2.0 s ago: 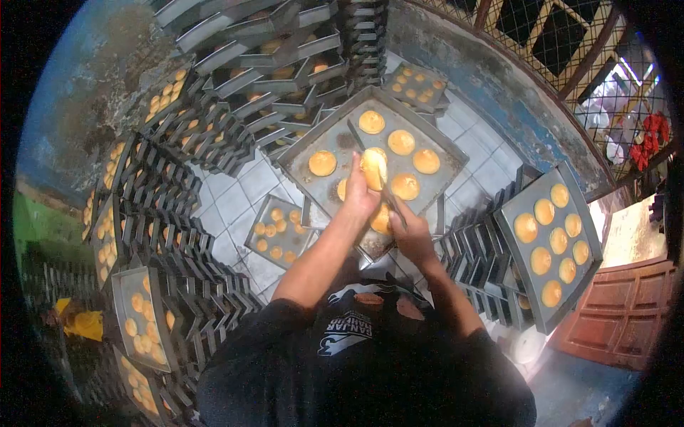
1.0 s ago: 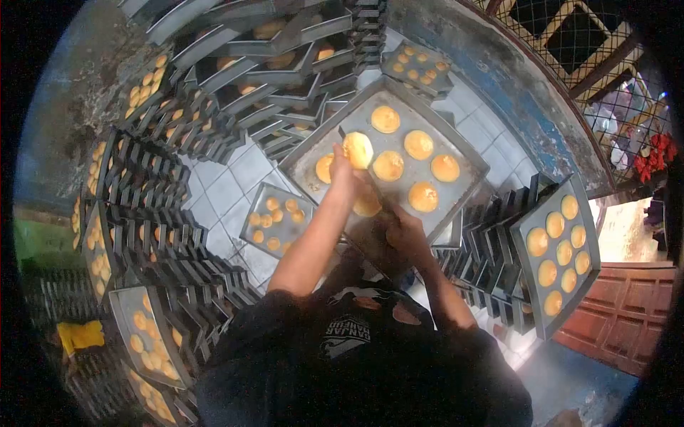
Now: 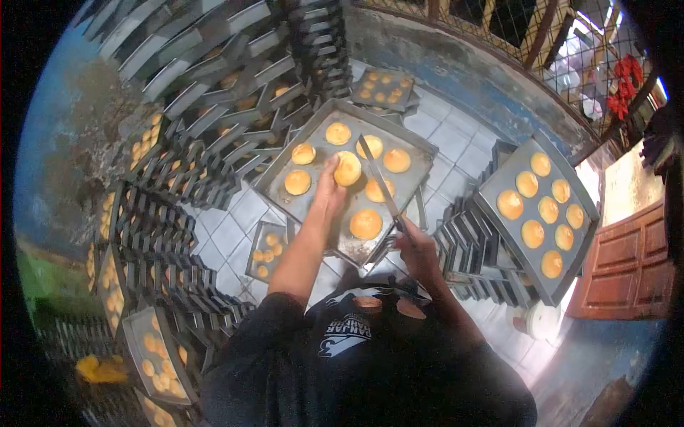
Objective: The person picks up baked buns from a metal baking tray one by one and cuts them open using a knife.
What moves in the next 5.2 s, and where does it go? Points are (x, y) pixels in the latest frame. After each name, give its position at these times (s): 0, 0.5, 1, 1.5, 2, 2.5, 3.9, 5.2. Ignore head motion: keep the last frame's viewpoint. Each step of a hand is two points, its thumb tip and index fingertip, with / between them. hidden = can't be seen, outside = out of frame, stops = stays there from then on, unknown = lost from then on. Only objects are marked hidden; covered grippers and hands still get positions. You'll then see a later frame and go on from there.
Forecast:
long knife: (383, 187) (371, 200) (370, 193) (368, 189) (364, 179) (358, 185) (411, 205) (392, 183)
round golden bun: (346, 168) (342, 168) (346, 164) (349, 170) (362, 177) (353, 172) (330, 168) (330, 168)
round golden bun: (378, 188) (378, 188) (378, 188) (378, 188) (378, 188) (378, 188) (386, 193) (377, 172)
left hand: (339, 155)/(346, 155) (321, 150)/(337, 154) (327, 144)/(342, 149) (330, 150)/(344, 154) (340, 156)/(359, 161) (330, 154)/(349, 157) (398, 196)/(386, 185) (363, 151)/(377, 153)
right hand: (403, 238)/(400, 216) (395, 246)/(396, 224) (391, 236)/(393, 213) (387, 232)/(386, 214) (383, 220)/(383, 199) (378, 221)/(376, 202) (428, 256)/(427, 242) (400, 227)/(409, 208)

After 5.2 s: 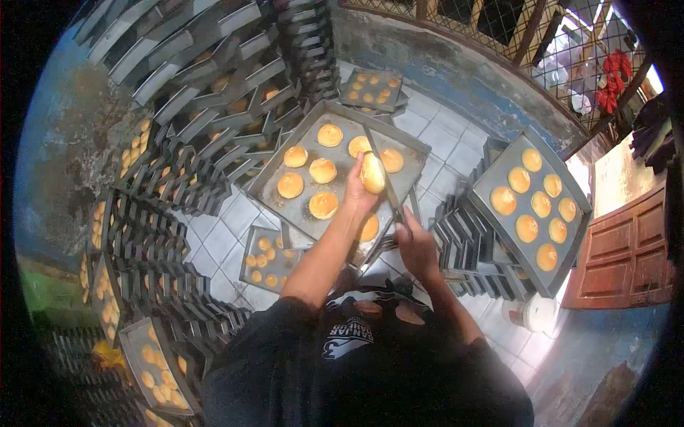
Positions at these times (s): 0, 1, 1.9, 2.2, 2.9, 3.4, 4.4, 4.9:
long knife: (388, 184) (388, 202) (380, 207) (376, 191) (433, 212) (435, 181) (397, 193) (402, 189)
round golden bun: (372, 173) (367, 178) (361, 176) (374, 177) (380, 195) stops
left hand: (357, 152)/(371, 154) (353, 152)/(365, 156) (337, 160)/(360, 160) (350, 168)/(371, 166) (392, 149)/(383, 157) (392, 142)/(396, 142) (367, 145)/(381, 150) (369, 140)/(383, 145)
right hand: (398, 227)/(405, 207) (404, 241)/(404, 220) (396, 240)/(396, 222) (387, 223)/(387, 205) (447, 262)/(443, 253) (439, 235)/(441, 217) (404, 226)/(408, 206) (410, 225)/(415, 208)

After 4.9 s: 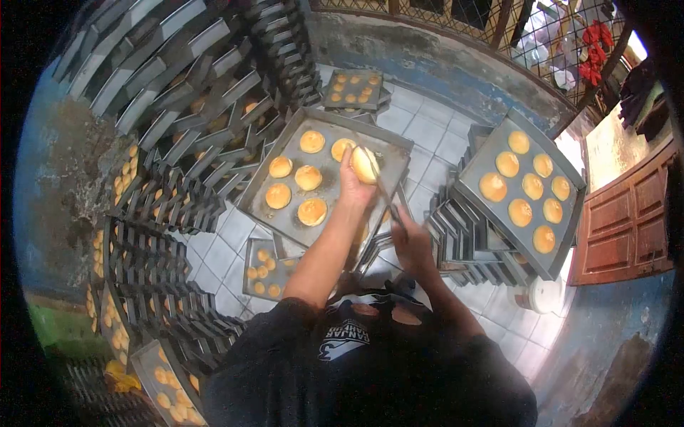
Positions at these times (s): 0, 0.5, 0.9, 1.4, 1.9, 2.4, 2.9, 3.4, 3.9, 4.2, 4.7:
long knife: (383, 189) (389, 204) (389, 202) (387, 206) (385, 189) (384, 183) (442, 192) (406, 187) (353, 191) (350, 192) (354, 196)
round golden bun: (364, 164) (363, 167) (366, 174) (366, 176) (377, 175) (373, 169) (380, 166) stops
round golden bun: (342, 149) (342, 149) (342, 149) (342, 149) (342, 149) (342, 149) (347, 148) (354, 155) (324, 163) (322, 161) (328, 165)
left hand: (347, 143)/(361, 146) (342, 143)/(360, 148) (349, 146)/(365, 153) (348, 152)/(366, 159) (357, 158)/(377, 159) (351, 154)/(372, 154) (339, 134)/(331, 137) (355, 145)/(351, 144) (302, 149)/(318, 150) (301, 148)/(317, 150) (308, 147)/(321, 148)
right hand: (394, 224)/(399, 206) (404, 240)/(406, 219) (409, 238)/(407, 219) (404, 241)/(405, 223) (400, 225)/(401, 210) (398, 216)/(399, 203) (449, 242)/(450, 229) (421, 237)/(419, 223) (378, 232)/(380, 212) stops

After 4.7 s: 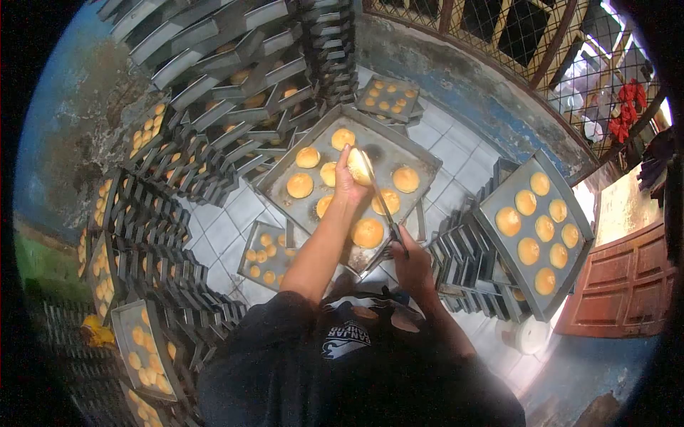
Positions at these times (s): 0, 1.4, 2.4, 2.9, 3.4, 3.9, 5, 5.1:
long knife: (383, 202) (388, 191) (385, 202) (387, 206) (418, 215) (399, 175) (380, 188) (379, 186)
round golden bun: (360, 167) (379, 182) (369, 169) (370, 165) (377, 161) stops
round golden bun: (343, 139) (343, 139) (343, 139) (343, 139) (346, 140) (355, 137) (361, 167) (361, 165)
left hand: (345, 144)/(357, 148) (364, 159)/(380, 167) (350, 155)/(368, 154) (350, 155)/(368, 153) (343, 124)/(331, 127) (350, 124)/(353, 125) (347, 142)/(362, 148) (344, 143)/(360, 148)
right hand: (397, 241)/(402, 223) (404, 230)/(402, 213) (397, 231)/(396, 214) (404, 246)/(403, 232) (428, 264)/(424, 257) (412, 229)/(409, 215) (395, 234)/(399, 217) (396, 232)/(399, 210)

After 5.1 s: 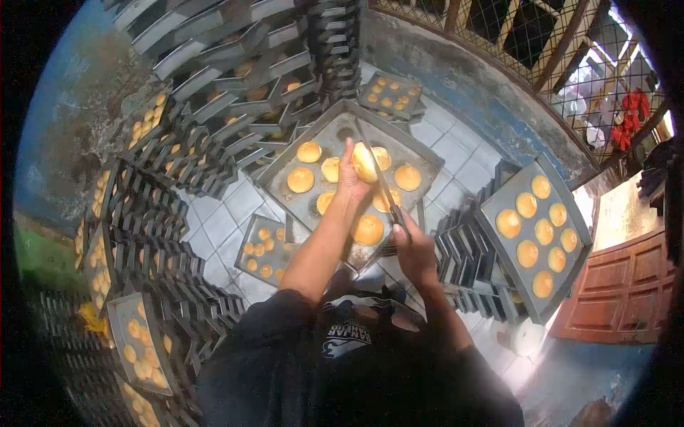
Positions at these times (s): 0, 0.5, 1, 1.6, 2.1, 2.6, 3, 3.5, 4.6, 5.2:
long knife: (383, 184) (384, 191) (390, 192) (391, 204) (383, 203) (371, 186) (383, 193) (394, 193) (261, 220) hidden
metal baking tray: (352, 181) (352, 181) (352, 181) (352, 181) (352, 181) (352, 181) (352, 181) (347, 182) (245, 256) (267, 253)
round golden bun: (309, 152) (309, 152) (309, 152) (309, 152) (309, 152) (309, 152) (309, 152) (308, 151) (212, 259) (242, 263)
round golden bun: (332, 169) (332, 169) (332, 169) (332, 169) (332, 169) (332, 169) (332, 169) (334, 169) (228, 257) (255, 256)
round golden bun: (387, 200) (387, 200) (387, 200) (387, 200) (387, 200) (387, 200) (387, 200) (387, 200) (269, 245) (289, 241)
round golden bun: (407, 177) (407, 177) (407, 177) (407, 177) (407, 177) (407, 177) (407, 177) (404, 175) (258, 224) (275, 227)
round golden bun: (381, 158) (381, 158) (381, 158) (381, 158) (381, 158) (381, 158) (381, 158) (373, 157) (240, 230) (263, 235)
round golden bun: (364, 162) (361, 167) (378, 181) (368, 169) (364, 166) (367, 171) (353, 132) (343, 133) (215, 232) (241, 240)
left hand: (348, 139)/(364, 144) (347, 140)/(362, 145) (371, 156)/(380, 160) (355, 145)/(369, 150) (344, 146)/(362, 149) (345, 156)/(365, 157) (329, 124)/(343, 129) (313, 220)/(276, 220) (241, 290)/(242, 288) (268, 270)/(272, 269)
right hand: (399, 231)/(401, 209) (406, 243)/(406, 226) (406, 236)/(404, 216) (409, 239)/(406, 221) (399, 237)/(394, 223) (384, 220)/(382, 207) (395, 240)/(396, 228) (413, 240)/(408, 237) (265, 227)/(263, 220) (275, 212)/(289, 205)

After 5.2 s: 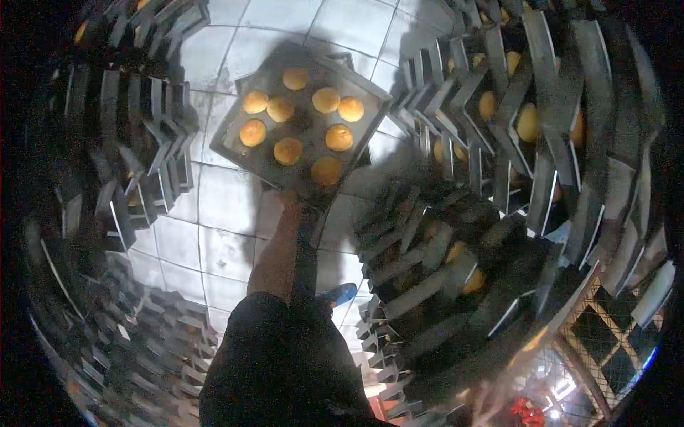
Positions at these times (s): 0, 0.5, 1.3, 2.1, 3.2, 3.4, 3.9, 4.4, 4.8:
round golden bun: (466, 385) (466, 385) (466, 385) (510, 412) outside outside outside outside (490, 423)
left hand: (282, 175)/(286, 172) (280, 188)/(284, 180) (488, 402)/(487, 388) (530, 413)/(524, 408) outside outside outside outside (513, 424)/(507, 418)
right hand: (481, 380)/(489, 368) (483, 389)/(484, 375) outside outside outside outside outside outside outside

